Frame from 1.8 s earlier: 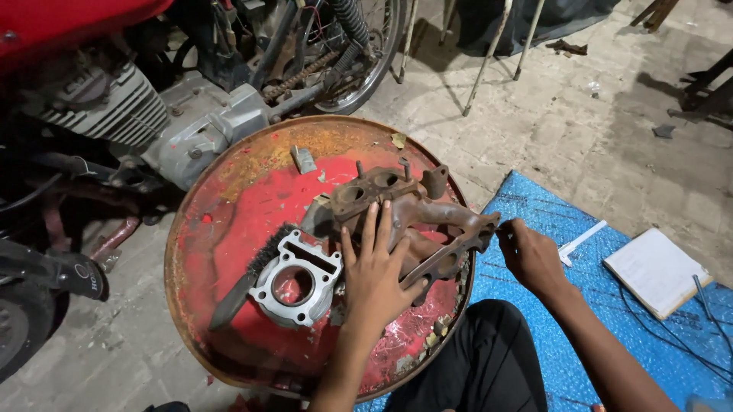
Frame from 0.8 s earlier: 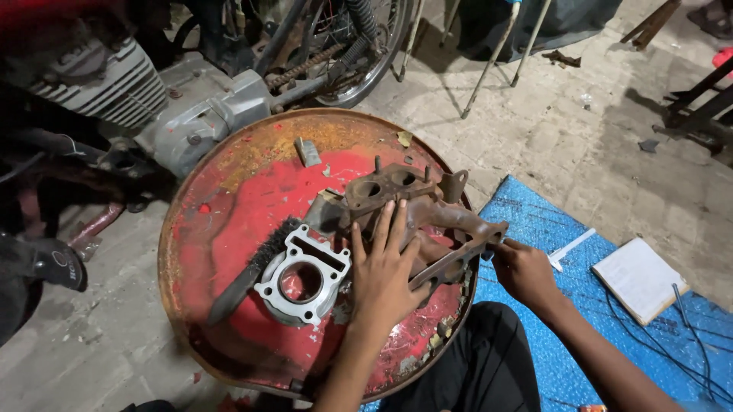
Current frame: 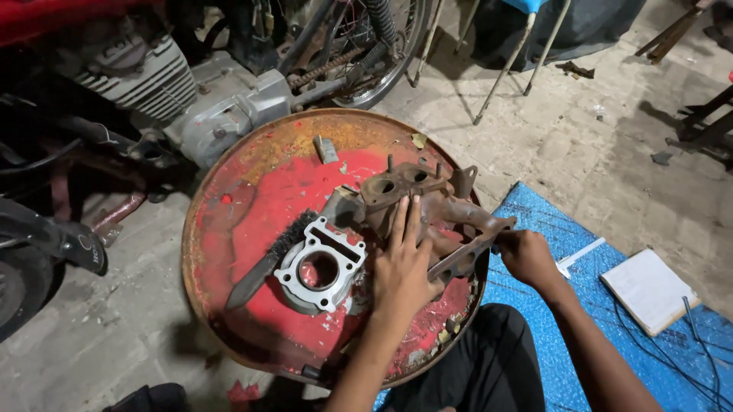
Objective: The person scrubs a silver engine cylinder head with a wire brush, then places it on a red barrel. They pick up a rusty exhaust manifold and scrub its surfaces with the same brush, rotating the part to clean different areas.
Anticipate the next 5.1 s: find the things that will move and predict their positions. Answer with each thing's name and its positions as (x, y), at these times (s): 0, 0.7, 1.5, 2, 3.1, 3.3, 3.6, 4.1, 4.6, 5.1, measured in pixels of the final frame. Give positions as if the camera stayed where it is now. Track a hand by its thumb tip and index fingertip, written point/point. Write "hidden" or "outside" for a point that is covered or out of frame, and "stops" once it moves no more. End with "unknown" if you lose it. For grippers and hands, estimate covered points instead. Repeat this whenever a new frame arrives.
rusty exhaust manifold: (433, 217) (431, 218) (438, 218) (438, 218) (436, 220) (436, 212) (432, 212) (427, 207) (422, 207) (415, 212)
left hand: (436, 278)/(428, 248) (441, 279)/(429, 236) (435, 282)/(429, 242) (435, 282)/(431, 237) (416, 263)/(414, 251) (421, 256)/(419, 232) (417, 262)/(415, 249) (411, 259)/(407, 249) (423, 256)/(416, 247) (426, 278)/(427, 259)
right hand: (505, 247)/(492, 241) (490, 257)/(488, 246) (510, 251)/(515, 240) (511, 262)/(503, 256) (495, 264)/(484, 257) (487, 264)/(484, 266) (488, 258)/(481, 262) (484, 252)/(479, 257) (483, 241)/(483, 243) (475, 231)/(478, 227)

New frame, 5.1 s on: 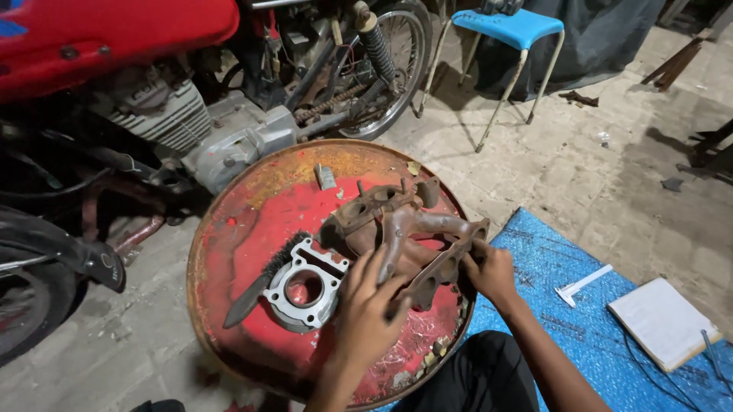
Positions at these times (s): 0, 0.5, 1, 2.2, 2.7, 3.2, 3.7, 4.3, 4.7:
rusty exhaust manifold: (403, 236) (399, 240) (401, 240) (382, 217) (384, 218) (382, 212) (379, 210) (368, 218) (367, 218)
silver engine cylinder head: (306, 286) (302, 285) (276, 267) (289, 256) stops
left hand: (406, 300)/(408, 281) (321, 304)/(286, 274) (290, 289)/(252, 256) (364, 309)/(349, 280) (346, 297)/(334, 266) (425, 276)/(424, 252) (438, 262)/(439, 229) (437, 263)/(433, 225) (440, 264)/(434, 225)
right hand: (465, 255)/(469, 251) (466, 247)/(473, 237) (469, 247)/(475, 239) (450, 242)/(457, 230) (443, 257)/(454, 244) (445, 257)/(448, 242) (469, 257)/(465, 256) (465, 268)/(454, 247) (465, 243)/(455, 237)

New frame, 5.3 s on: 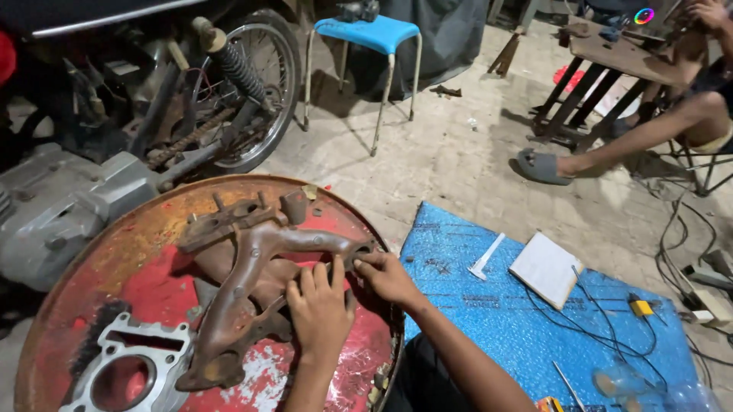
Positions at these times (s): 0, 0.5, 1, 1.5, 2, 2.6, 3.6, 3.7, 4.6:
left hand: (349, 294)/(334, 255) (347, 292)/(332, 257) (347, 294)/(335, 257) (347, 294)/(335, 258) (344, 295)/(331, 262) (341, 296)/(332, 265) (342, 299)/(329, 266) (341, 299)/(329, 266) (338, 304)/(329, 265)
right hand: (359, 266)/(353, 276) (363, 266)/(359, 260) (364, 268)/(359, 261) (364, 270)/(357, 265) (360, 271)/(357, 266) (353, 268)/(348, 269) stops

